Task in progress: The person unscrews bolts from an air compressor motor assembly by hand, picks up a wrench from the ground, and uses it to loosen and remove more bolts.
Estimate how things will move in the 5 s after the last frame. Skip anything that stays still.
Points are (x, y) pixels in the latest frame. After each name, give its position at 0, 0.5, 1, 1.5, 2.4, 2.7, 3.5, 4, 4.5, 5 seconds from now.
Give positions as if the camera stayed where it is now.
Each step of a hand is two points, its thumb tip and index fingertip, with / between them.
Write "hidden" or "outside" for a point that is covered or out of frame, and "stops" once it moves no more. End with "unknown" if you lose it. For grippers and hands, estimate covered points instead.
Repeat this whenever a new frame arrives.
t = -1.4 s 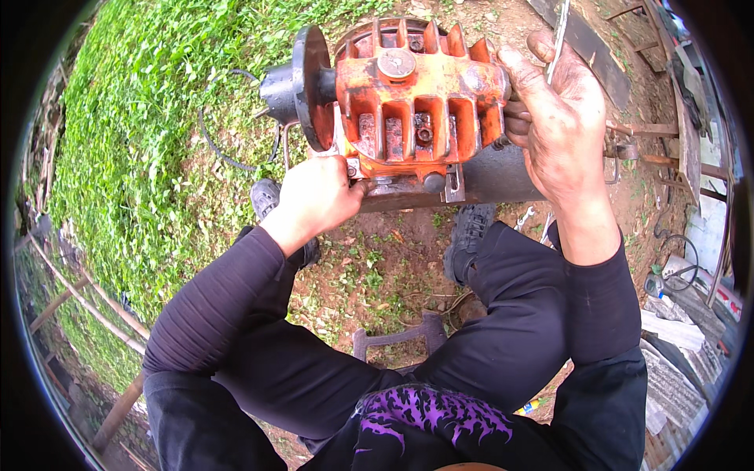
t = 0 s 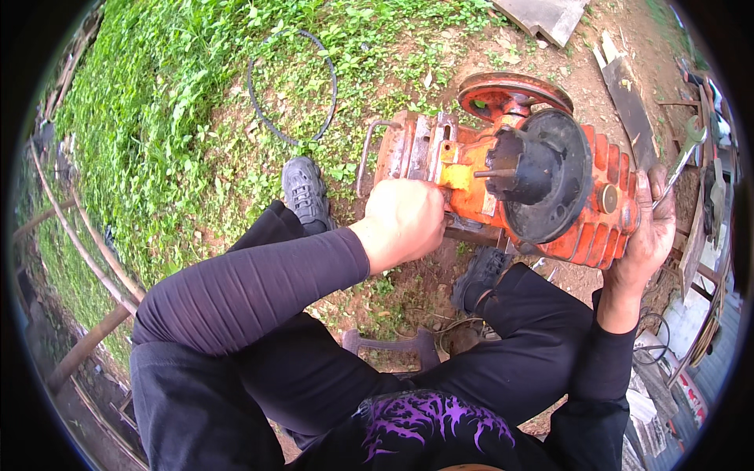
silver open-end wrench: (676, 172) (662, 188) (633, 260) (570, 246) hidden hidden (597, 213) (561, 246) (444, 217) (434, 199)
left hand: (435, 224)/(418, 215) (401, 225)/(397, 205) (402, 275)/(372, 265) (440, 202)/(423, 163) (424, 69)/(416, 112) (419, 67)/(411, 110) (400, 33)/(419, 45) (481, 82)/(478, 114) (420, 119)/(469, 75) (271, 69)/(301, 96)
right hand: (639, 176)/(645, 180) (654, 194)/(632, 182) (629, 264)/(608, 273) (561, 267)/(558, 257) (556, 258)/(548, 247) (556, 263)/(549, 251) (584, 234)/(579, 229) (561, 274)/(547, 281) (444, 241)/(444, 234) (421, 218)/(413, 214)

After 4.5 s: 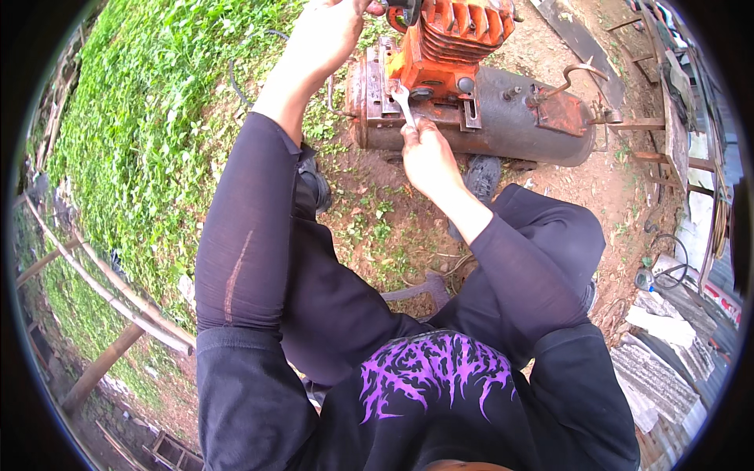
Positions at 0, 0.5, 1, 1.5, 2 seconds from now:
left hand: (352, 14)/outside outside/(279, 20) (281, 16)/(282, 34) (406, 0)/outside outside
right hand: (411, 129)/(412, 131) (391, 127)/(385, 129) (396, 116)/(389, 127) (404, 118)/(406, 134) (391, 125)/(382, 131)

